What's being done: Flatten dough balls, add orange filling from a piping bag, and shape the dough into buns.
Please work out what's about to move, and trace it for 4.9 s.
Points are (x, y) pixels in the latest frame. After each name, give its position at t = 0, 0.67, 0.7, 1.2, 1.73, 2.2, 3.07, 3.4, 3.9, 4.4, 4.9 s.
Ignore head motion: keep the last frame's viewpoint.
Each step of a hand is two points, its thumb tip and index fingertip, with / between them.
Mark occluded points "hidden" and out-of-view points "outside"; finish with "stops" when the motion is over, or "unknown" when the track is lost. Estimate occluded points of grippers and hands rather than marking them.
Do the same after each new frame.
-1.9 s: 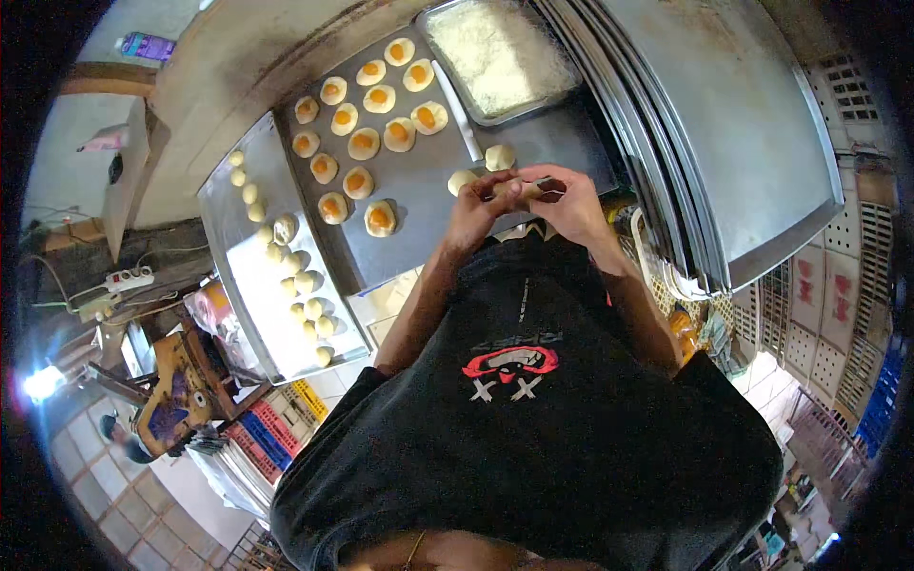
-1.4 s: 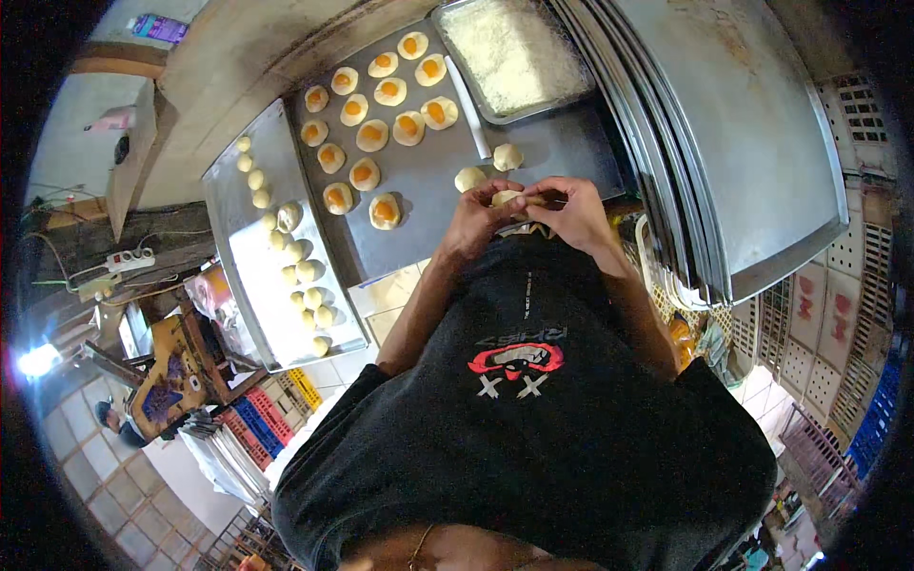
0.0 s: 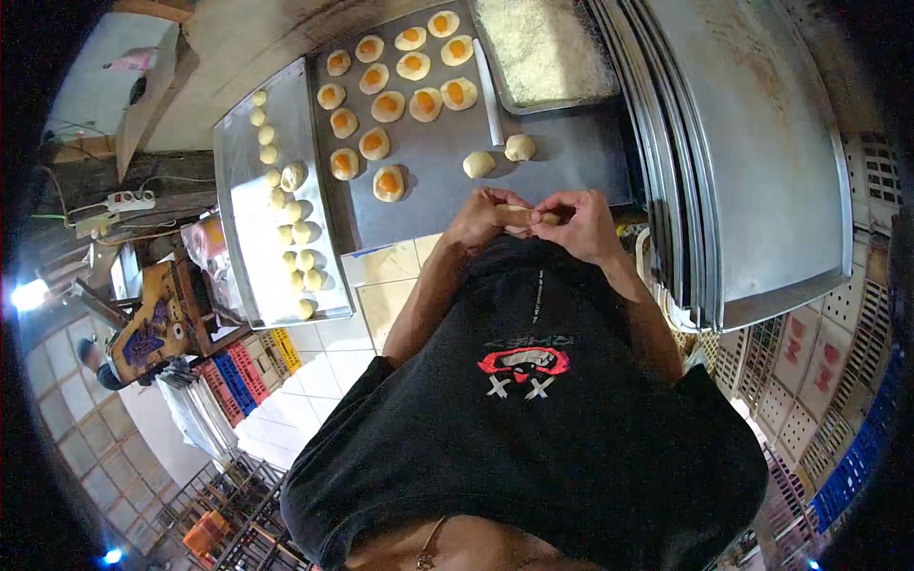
pale dough lump: (516, 217) (423, 181) (425, 184) (496, 295) (565, 406) (604, 473) (673, 538) (692, 532) (718, 528) (709, 549) (695, 562)
plain dough ball: (478, 166) (478, 166) (478, 166) (480, 163) (535, 284) (610, 498) (672, 552) (691, 545) hidden hidden hidden
plain dough ball: (520, 147) (520, 147) (520, 147) (522, 146) (565, 371) (572, 494) (607, 530) (647, 536) (668, 548) (682, 556) (673, 569)
left hand: (534, 217)/(528, 216) (429, 171)/(433, 163) (426, 171)/(432, 164) (487, 183)/(482, 156) (533, 285)/(539, 260) (597, 480)/(615, 475) (665, 541)/(673, 538) (685, 536)/(692, 533) (714, 529)/(717, 531) (703, 552)/(704, 551) (693, 564)/(692, 560)
right hand: (534, 228)/(538, 216) (571, 166)/(578, 144) (563, 179)/(569, 157) (514, 155)/(535, 132) (573, 353)/(569, 343) (572, 500)/(580, 490) (614, 534)/(612, 531) (659, 536)/(657, 534) (715, 530)/(715, 525) (686, 556)/(683, 557) (693, 566)/(692, 566)

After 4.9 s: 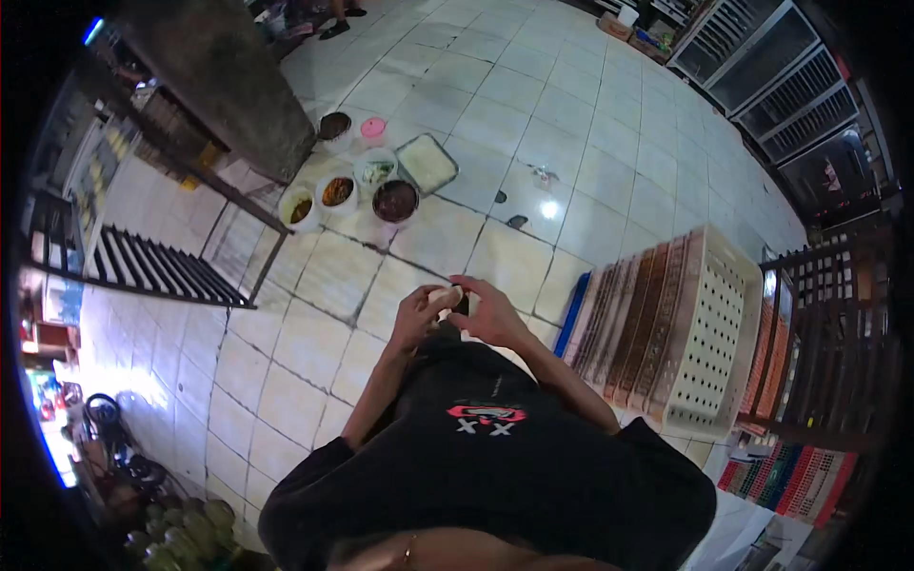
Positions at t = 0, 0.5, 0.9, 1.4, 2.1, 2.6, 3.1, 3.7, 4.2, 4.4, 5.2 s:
pale dough lump: (441, 298) (536, 105) (460, 29) outside (295, 6) outside (233, 5) (222, 31) hidden hidden hidden
plain dough ball: (532, 294) (551, 131) (496, 48) outside outside outside (216, 24) (216, 24) hidden hidden hidden
left hand: (449, 294)/(450, 293) (547, 113)/(547, 102) (469, 31)/(458, 30) outside (299, 2)/(292, 6) outside (235, 3)/(229, 5) (270, 23)/(263, 31) (378, 8)/(379, 11) (370, 3)/(369, 7) (445, 38)/(448, 42)
right hand: (454, 316)/(456, 288) (549, 124)/(549, 122) (490, 22)/(481, 20) outside outside outside (235, 2)/(232, 5) (272, 16)/(269, 20) (291, 44)/(289, 47) (319, 49)/(317, 55) (380, 110)/(378, 115)

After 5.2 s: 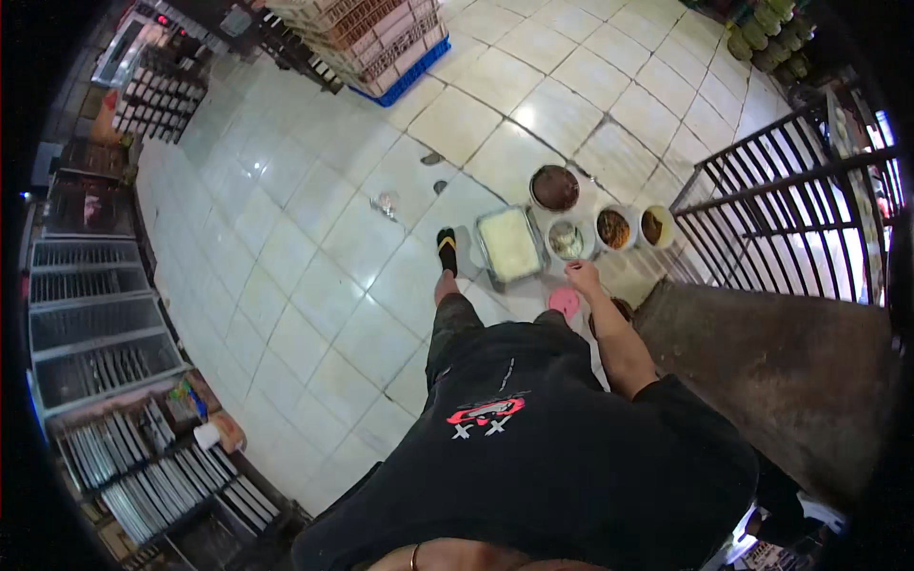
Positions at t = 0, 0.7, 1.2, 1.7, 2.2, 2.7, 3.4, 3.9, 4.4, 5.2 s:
left hand: (444, 399)/(441, 394) (371, 58)/(370, 60) (452, 86)/(454, 89) outside outside outside outside outside outside outside
right hand: (565, 268)/(568, 268) (531, 239)/(537, 243) (568, 8)/(572, 12) (605, 15)/(601, 17) outside outside outside outside outside outside

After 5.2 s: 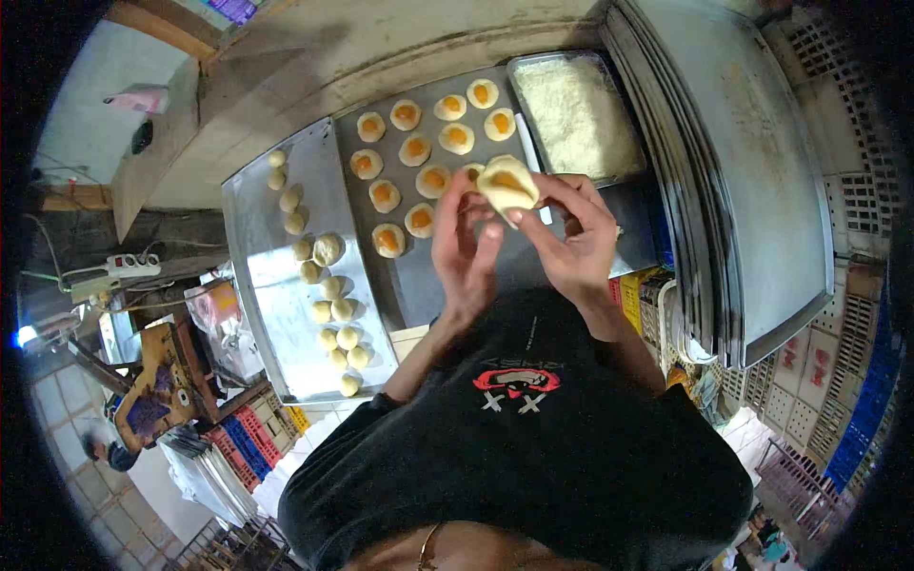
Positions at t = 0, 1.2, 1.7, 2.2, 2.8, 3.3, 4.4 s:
dough round with orange filling: (507, 186) (536, 245) (526, 253) (493, 257) (479, 288) (487, 302) (783, 360)
left hand: (491, 226)/(465, 182) (523, 257)/(520, 218) (506, 253)/(516, 238) (489, 249)/(478, 210) (472, 231)/(499, 247) (488, 246)/(509, 262) (764, 340)/(756, 320)
right hand: (517, 213)/(534, 176) (547, 244)/(548, 228) (533, 255)/(534, 237) (514, 251)/(510, 235) (508, 301)/(500, 291) (511, 313)/(505, 299) (751, 343)/(768, 329)

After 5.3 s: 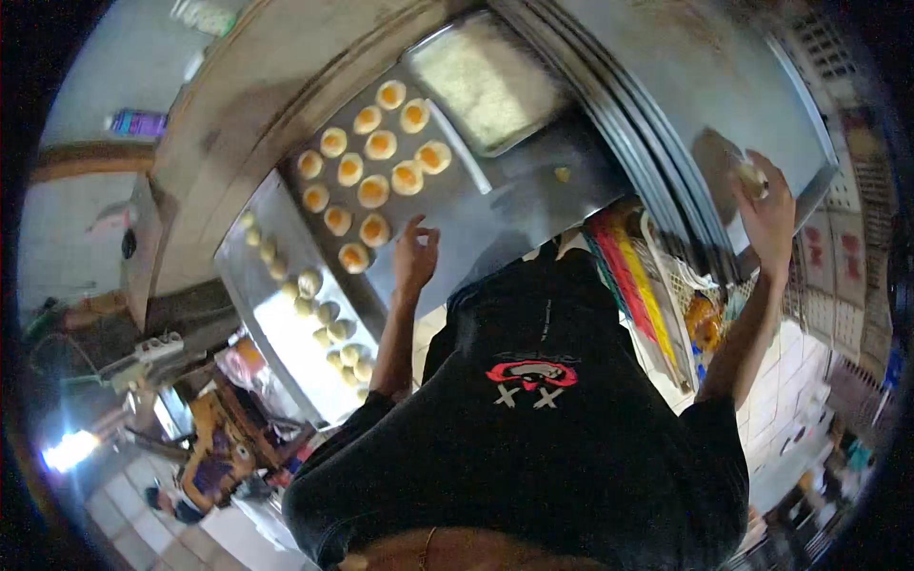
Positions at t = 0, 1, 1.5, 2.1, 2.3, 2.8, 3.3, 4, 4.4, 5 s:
dough round with orange filling: (433, 157) (446, 144) (467, 147) (437, 171) (440, 181) (458, 204) (464, 215) (452, 244) (486, 257) (516, 248)
left hand: (433, 232)/(421, 215) (402, 157)/(408, 146) (458, 197)/(422, 146) (405, 186)/(414, 158) (412, 209)/(405, 163) (473, 219)/(455, 177) (462, 215)/(469, 201) (423, 226)/(463, 194) (484, 192)/(519, 237) (498, 197)/(531, 226)
right hand: (744, 176)/(750, 154) (539, 183)/(536, 169) (481, 174)/(499, 137) (488, 201)/(496, 166) (509, 199)/(512, 170) (494, 227)/(492, 206) (500, 222)/(492, 196) (477, 249)/(486, 229) (514, 274)/(500, 255) (545, 264)/(537, 246)

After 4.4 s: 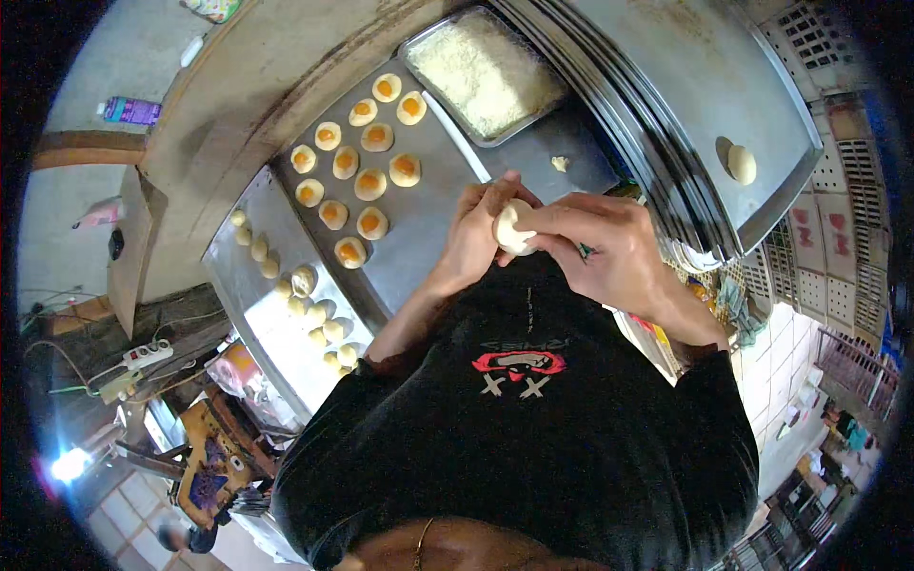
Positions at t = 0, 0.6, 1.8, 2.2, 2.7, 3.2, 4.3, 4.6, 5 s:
dough round with orange filling: (516, 227) (546, 219) (777, 193) (794, 146) (782, 145) (770, 128) (784, 130) stops
dough round with orange filling: (404, 170) (404, 170) (404, 170) (404, 170) (404, 170) (407, 166) (479, 160) (492, 149) (527, 182)
left hand: (505, 168)/(536, 215) (517, 173)/(548, 204) (738, 167)/(735, 188) (705, 176)/(707, 146) (470, 178)/(459, 165) (411, 179)/(405, 179) (463, 179)/(465, 140) (414, 162)/(445, 140) (539, 231)/(508, 147)
right hand: (539, 247)/(528, 225) (568, 237)/(562, 218) (747, 202)/(749, 174) (771, 147)/(785, 135) (770, 143)/(781, 130) (758, 149)/(773, 132) (507, 194)/(510, 128) (542, 181)/(541, 154) (557, 193)/(548, 155)

